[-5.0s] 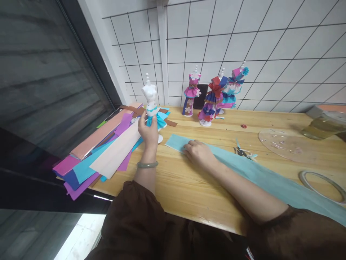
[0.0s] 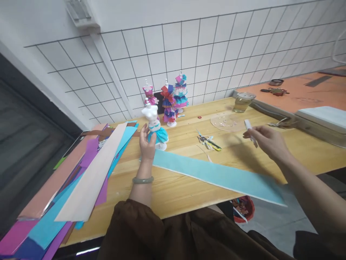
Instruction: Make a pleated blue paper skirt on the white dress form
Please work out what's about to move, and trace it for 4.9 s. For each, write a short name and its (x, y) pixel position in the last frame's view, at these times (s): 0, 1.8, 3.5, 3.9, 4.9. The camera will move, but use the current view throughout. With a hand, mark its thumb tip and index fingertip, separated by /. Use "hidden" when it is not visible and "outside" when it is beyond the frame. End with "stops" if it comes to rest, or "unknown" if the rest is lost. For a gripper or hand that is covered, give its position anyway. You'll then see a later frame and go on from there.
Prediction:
light blue paper strip with white edge: (214, 173) (193, 179) (179, 206) (190, 187) (184, 165)
roll of white double-sided tape: (251, 133) (227, 142) hidden (275, 188) (206, 133)
left hand: (156, 133)/(147, 124) (121, 172)/(120, 167) (143, 163)/(142, 158) (142, 160)/(141, 156) (178, 157)/(176, 153)
right hand: (249, 131)/(247, 136) (219, 129)/(222, 130) unknown

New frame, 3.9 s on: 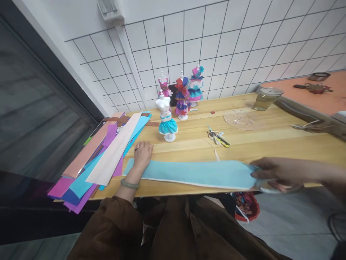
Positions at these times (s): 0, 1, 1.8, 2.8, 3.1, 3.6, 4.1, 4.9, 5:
light blue paper strip with white edge: (192, 173) (188, 153) stops
roll of white double-sided tape: (278, 187) (214, 127) (194, 131) (193, 143) (197, 145) (204, 143) (204, 129) (198, 129) (198, 129)
left hand: (152, 146)/(152, 143) (184, 147)/(183, 143) (184, 132)/(183, 135) (178, 128)/(176, 125) (173, 128)/(175, 125) (174, 131)/(175, 131) (171, 127)/(179, 136) (184, 136)/(185, 141) (184, 136)/(185, 142)
right hand: (253, 175)/(260, 178) (217, 118)/(214, 111) (193, 130)/(190, 127) (190, 130)/(188, 134) (190, 131)/(191, 136) (193, 131)/(196, 135) (193, 137)/(190, 136) (194, 136)/(195, 123) (195, 136)/(195, 122)

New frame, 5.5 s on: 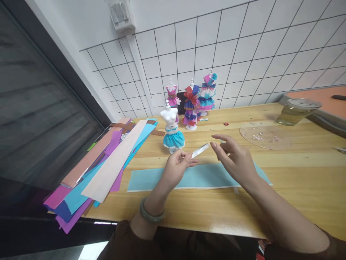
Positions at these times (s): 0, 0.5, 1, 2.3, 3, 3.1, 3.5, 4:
white dress form with blue skirt: (172, 129) (172, 129) (172, 129) (172, 128) (173, 128) (173, 128) (173, 129) (175, 136)
roll of white double-sided tape: (208, 148) (205, 149) hidden hidden hidden hidden hidden (192, 138)
left hand: (195, 154)/(192, 158) (195, 153)/(193, 155) (176, 136)/(176, 138) (170, 131)/(169, 133) (171, 131)/(169, 133) (171, 132)/(169, 133) (171, 131)/(169, 133) (173, 135)/(168, 137)
right hand: (211, 146)/(210, 138) (198, 150)/(200, 155) (188, 132)/(189, 133) (183, 128)/(186, 128) (182, 128)/(186, 128) (182, 127)/(185, 128) (182, 127)/(186, 128) (183, 132)/(187, 135)

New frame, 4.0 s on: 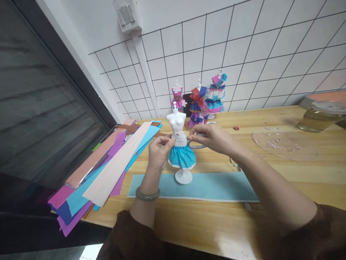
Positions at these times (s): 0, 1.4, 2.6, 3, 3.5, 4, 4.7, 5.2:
white dress form with blue skirt: (180, 141) (187, 153) (192, 143) (189, 142) (181, 140) (175, 139) (178, 140) (180, 142)
roll of white double-sided tape: (198, 144) (205, 161) (210, 154) (207, 157) (201, 153) hidden hidden (200, 144)
left hand: (176, 140)/(171, 142) (184, 146)/(178, 149) (193, 153)/(185, 137) (190, 151)/(189, 141) (182, 146)/(180, 137) (176, 145)/(176, 139) (180, 145)/(179, 139) (181, 147)/(179, 142)
right hand: (188, 138)/(193, 141) (191, 159)/(189, 156) (189, 143)/(197, 145) (188, 146)/(192, 146) (193, 144)/(193, 139) (192, 147)/(196, 155) (192, 136)/(191, 138) (191, 139)/(191, 142)

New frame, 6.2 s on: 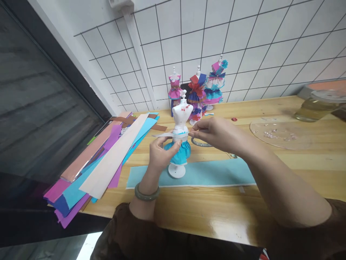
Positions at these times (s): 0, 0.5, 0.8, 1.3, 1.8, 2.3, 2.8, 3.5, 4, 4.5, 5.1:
white dress form with blue skirt: (181, 135) (181, 137) (183, 141) (186, 140) (187, 138) (188, 135) (185, 137) (186, 134) (183, 131) (170, 131) (170, 130)
roll of white double-sided tape: (203, 140) (207, 149) (209, 148) (212, 146) (212, 142) (211, 143) hidden hidden hidden hidden hidden
left hand: (180, 141)/(179, 135) (181, 143)/(180, 139) (182, 145)/(182, 141) (181, 144)/(179, 127) (171, 134)/(174, 139) (203, 154)/(189, 146) (192, 143)/(180, 139) (190, 143)/(181, 135) (183, 140)/(175, 134) (173, 133)/(164, 132) (173, 134)/(164, 132)
right hand: (191, 133)/(199, 140) (190, 136)/(195, 137) (192, 141)/(191, 142) (194, 142)/(197, 145) (192, 137)/(197, 141) (190, 135)/(204, 140) (193, 140)/(201, 152) (191, 139)/(198, 147) (186, 137)/(193, 139) (184, 138)/(186, 136) (182, 133)/(196, 143)

